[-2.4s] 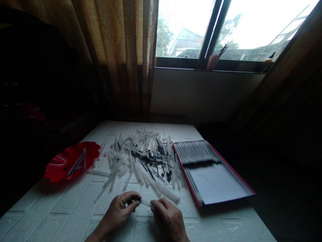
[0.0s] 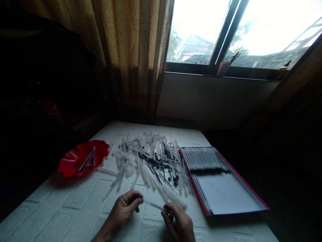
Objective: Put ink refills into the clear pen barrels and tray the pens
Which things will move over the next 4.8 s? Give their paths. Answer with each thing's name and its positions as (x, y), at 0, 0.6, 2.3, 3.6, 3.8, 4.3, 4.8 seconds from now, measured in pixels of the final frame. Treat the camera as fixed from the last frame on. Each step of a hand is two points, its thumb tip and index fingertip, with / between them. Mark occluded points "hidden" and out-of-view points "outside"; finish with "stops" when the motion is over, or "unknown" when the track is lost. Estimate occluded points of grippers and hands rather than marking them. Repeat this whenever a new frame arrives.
clear pen barrel: (157, 206) (156, 204) (168, 201) (171, 201) (174, 200) (165, 204) (157, 209)
small black pen end piece: (142, 200) (141, 199) (155, 207) (157, 206) (161, 200) hidden hidden
clear pen cap: hidden hidden hidden (132, 169) (129, 170) (145, 191) (147, 203)
left hand: (141, 200)/(142, 199) (141, 198)/(141, 198) (133, 153)/(130, 148) (132, 173)/(134, 171) (130, 171)/(132, 170) (144, 195)/(146, 190) (145, 204)/(151, 202)
right hand: (165, 212)/(163, 209) (167, 210)/(165, 211) (175, 196)/(170, 197) (179, 198)/(174, 198) (182, 201)/(176, 198) (165, 209)/(160, 195) (159, 212)/(155, 209)

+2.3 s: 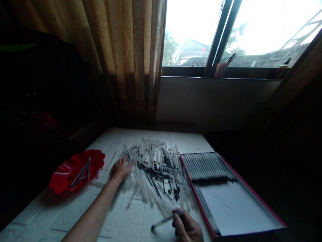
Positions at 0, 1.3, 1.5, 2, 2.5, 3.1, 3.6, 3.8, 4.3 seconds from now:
clear pen barrel: (168, 220) (171, 221) (174, 220) (164, 225) (156, 230) (154, 235) (155, 235) (154, 236) (153, 233)
small black pen end piece: (153, 228) (156, 227) (160, 219) hidden hidden hidden hidden hidden hidden
clear pen cap: hidden (129, 181) (126, 182) (142, 209) (144, 223) (145, 231) (149, 235) (150, 235) (150, 232)
left hand: (130, 162)/(128, 157) (129, 185)/(131, 183) (127, 183)/(129, 182) (140, 214)/(143, 207) (142, 225)/(148, 222) (145, 234)/(152, 232) (147, 237)/(153, 237) unknown
right hand: (175, 214)/(171, 214) (180, 217)/(174, 216) (183, 222)/(176, 217) (164, 231)/(159, 213) (157, 234)/(154, 230) outside/(158, 239) (158, 237)/(160, 240) (156, 236)/(161, 240) (156, 235)/(160, 237)

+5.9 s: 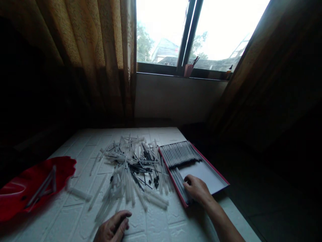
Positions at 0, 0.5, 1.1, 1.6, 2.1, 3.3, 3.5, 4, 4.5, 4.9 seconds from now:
clear pen barrel: hidden hidden hidden hidden (153, 190) (141, 219) (145, 218) (155, 204) stops
thin ink refill: hidden hidden hidden hidden hidden hidden hidden hidden (145, 179) (136, 181)
right hand: (186, 182)/(184, 182) (185, 180)/(181, 179) (171, 177)/(169, 178) (153, 190)/(152, 190) (156, 189)/(152, 187) (148, 226)/(142, 218) (150, 221)/(145, 220) (160, 210)/(155, 208) stops

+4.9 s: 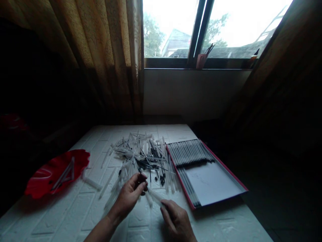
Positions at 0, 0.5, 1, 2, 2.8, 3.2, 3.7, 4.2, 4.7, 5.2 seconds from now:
clear pen barrel: (158, 202) (159, 205) (161, 203) (168, 199) (164, 201) (161, 202) (160, 204) (159, 205) stops
thin ink refill: (141, 177) (143, 182) (146, 187) hidden hidden hidden hidden hidden hidden hidden
small black pen end piece: hidden hidden (157, 179) (156, 178) (152, 191) (151, 196) (151, 199) (151, 201) stops
left hand: (144, 181)/(147, 179) (148, 188)/(146, 185) (152, 191)/(150, 191) (152, 181)/(156, 178) (151, 189)/(152, 188) (149, 196)/(149, 193) (151, 199)/(152, 197) (152, 202)/(152, 199) (150, 203)/(151, 201) (148, 204)/(149, 201)
right hand: (164, 209)/(159, 205) (163, 210)/(157, 206) (164, 208)/(159, 204) (172, 204)/(166, 198) (166, 205)/(162, 201) (164, 209)/(159, 204) (164, 210)/(158, 204) stops

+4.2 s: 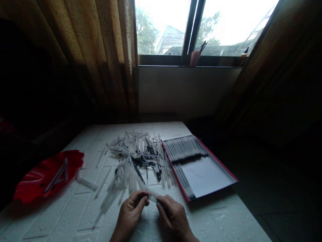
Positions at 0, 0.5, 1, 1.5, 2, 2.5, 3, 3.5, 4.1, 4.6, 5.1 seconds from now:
clear pen barrel: (155, 200) (155, 202) (155, 202) (155, 203) (155, 203) (154, 203) (162, 214) (156, 206) (156, 209) stops
small black pen end piece: (147, 197) (147, 198) (146, 199) (145, 199) (145, 200) (144, 200) (141, 212) (142, 219) (141, 221) stops
left hand: (148, 197)/(148, 195) (147, 199)/(148, 197) (145, 200)/(146, 198) (144, 199)/(146, 198) (144, 200)/(145, 198) (143, 200)/(144, 197) (139, 211)/(142, 210) (129, 206)/(132, 200) (139, 198)/(140, 178) (125, 201)/(133, 186) (133, 182)/(132, 164)
right hand: (159, 204)/(155, 203) (158, 204)/(154, 203) (158, 205)/(154, 201) (158, 206)/(154, 198) (157, 207)/(155, 199) (158, 206)/(154, 201) (165, 216)/(164, 214) (163, 197)/(160, 200) (160, 200)/(158, 203) stops

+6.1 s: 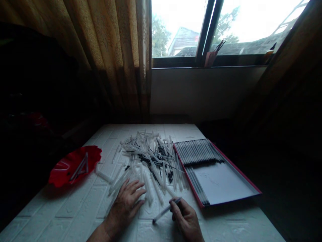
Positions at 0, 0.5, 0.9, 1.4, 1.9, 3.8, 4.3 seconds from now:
clear pen barrel: (167, 210) (170, 209) (171, 205) (164, 215) (162, 219) (189, 198) (205, 179)
clear pen cap: hidden (147, 196) (147, 205) (148, 206) (152, 218) (176, 190) (195, 170)
left hand: (139, 198)/(146, 192) (147, 198)/(149, 193) (149, 207)/(150, 203) (149, 208)/(151, 206) (151, 220)/(155, 217) unknown
right hand: (171, 201)/(168, 207) (176, 201)/(169, 203) (171, 207)/(165, 201) (165, 218)/(161, 216) (168, 226)/(161, 218) (187, 198)/(183, 195) (207, 178)/(205, 180)

